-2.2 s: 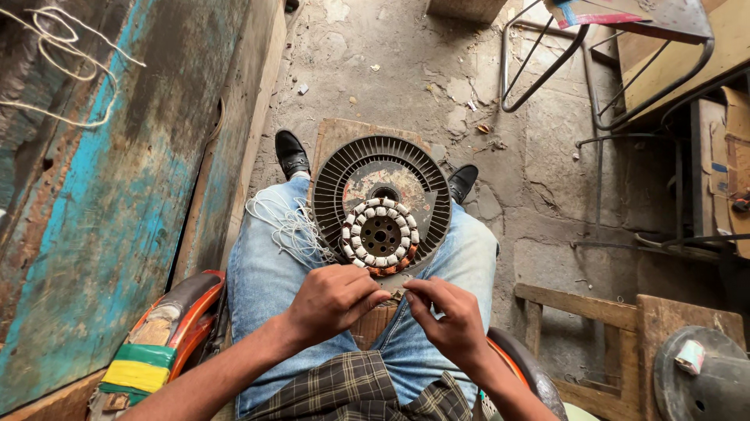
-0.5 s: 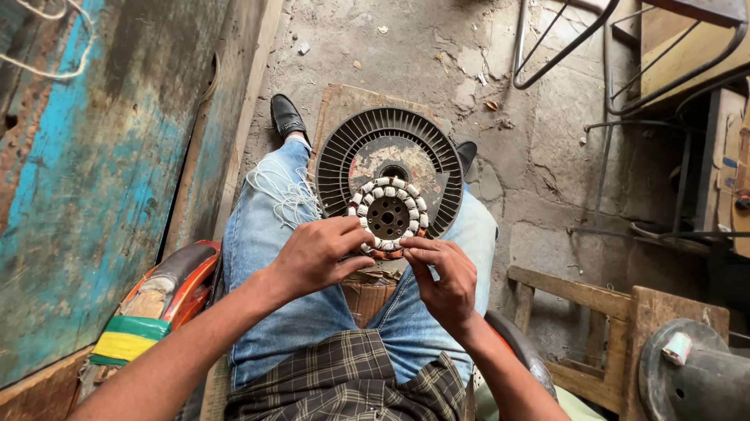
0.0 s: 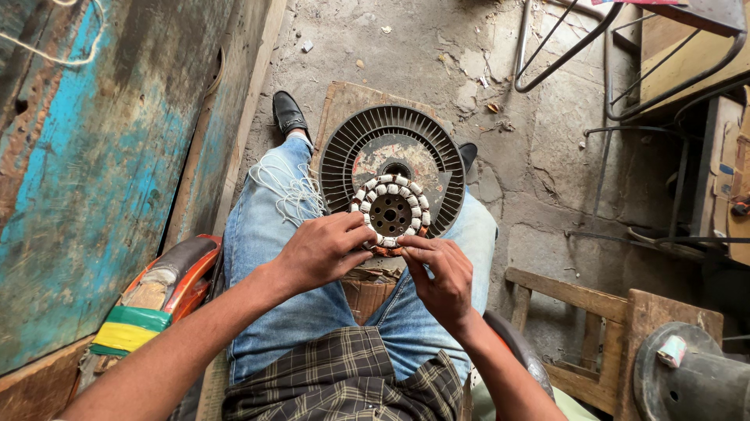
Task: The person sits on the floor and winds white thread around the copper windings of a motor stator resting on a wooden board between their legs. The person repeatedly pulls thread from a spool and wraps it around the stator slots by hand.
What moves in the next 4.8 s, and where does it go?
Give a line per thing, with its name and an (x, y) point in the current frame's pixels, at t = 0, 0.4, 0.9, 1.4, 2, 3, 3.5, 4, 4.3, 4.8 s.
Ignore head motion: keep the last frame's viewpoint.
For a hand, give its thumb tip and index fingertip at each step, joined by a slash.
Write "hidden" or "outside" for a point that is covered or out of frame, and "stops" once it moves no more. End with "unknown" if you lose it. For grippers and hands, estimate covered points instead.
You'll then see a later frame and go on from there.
white thread: (289, 194) (293, 196) (295, 197) (355, 297) (392, 262) (448, 262) (391, 265) (462, 271) (413, 274) (411, 264)
left hand: (369, 258)/(368, 240) (370, 256)/(371, 239) (369, 254)/(373, 249) (376, 291)/(381, 287) (344, 263)/(378, 275) (357, 256)/(349, 272) (365, 269)/(359, 281) (359, 263)/(352, 273) (356, 271)/(350, 278) (354, 272)/(348, 278)
right hand: (402, 251)/(413, 252) (400, 240)/(404, 234) (394, 235)/(395, 214) (336, 386)/(311, 375) (444, 323)/(442, 319) (689, 285)/(725, 293) (424, 316)/(416, 305) (584, 250)/(616, 222) (483, 301)/(478, 292) (433, 290)/(452, 264)

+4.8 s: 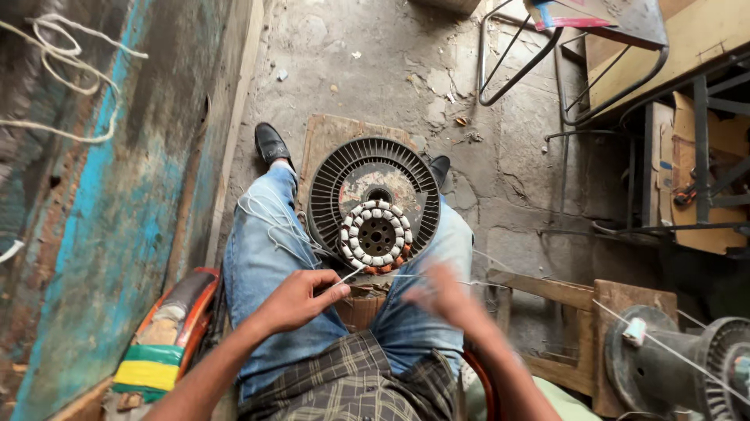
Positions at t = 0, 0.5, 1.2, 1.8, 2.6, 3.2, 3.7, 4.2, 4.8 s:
white thread: (398, 276) (460, 286) (468, 271) (473, 269) (475, 268) (399, 272) (364, 284) (368, 255) (362, 253)
left hand: (347, 289)/(341, 295) (353, 288)/(342, 294) (349, 283)/(344, 290) (346, 280)/(341, 288) (349, 281)/(347, 291) (332, 259)/(344, 270) (349, 274)/(356, 255) (338, 265)/(357, 248) (346, 279)/(350, 274)

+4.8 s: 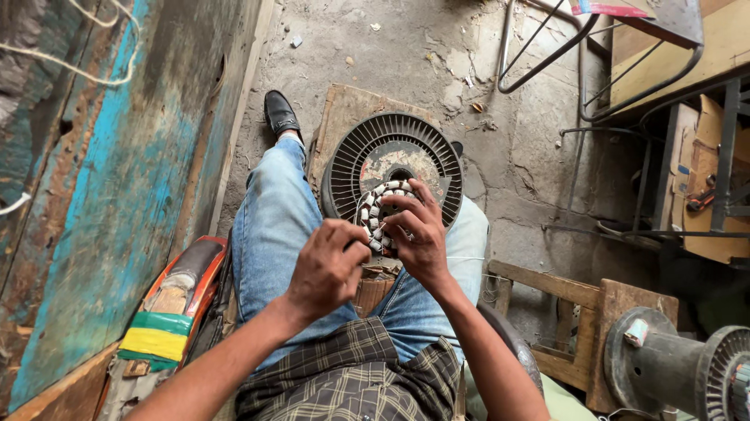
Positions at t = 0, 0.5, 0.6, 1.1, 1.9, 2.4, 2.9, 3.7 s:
white thread: (373, 234) (380, 223) (380, 223) (390, 223) (395, 299) (392, 258) (391, 278) (376, 265)
left hand: (355, 259)/(361, 254) (363, 270)/(378, 244) (361, 269)/(379, 242) (360, 267)/(384, 242) (362, 260)/(381, 237) (380, 264)/(386, 239) (371, 255)/(383, 235) (367, 246)/(371, 241)
right hand: (385, 225)/(389, 223) (385, 218)/(391, 216) (386, 218)/(392, 216) (456, 215)/(460, 213) (414, 382)/(416, 356) (390, 278)/(383, 265) (392, 312)/(386, 303) (379, 292)/(367, 309)

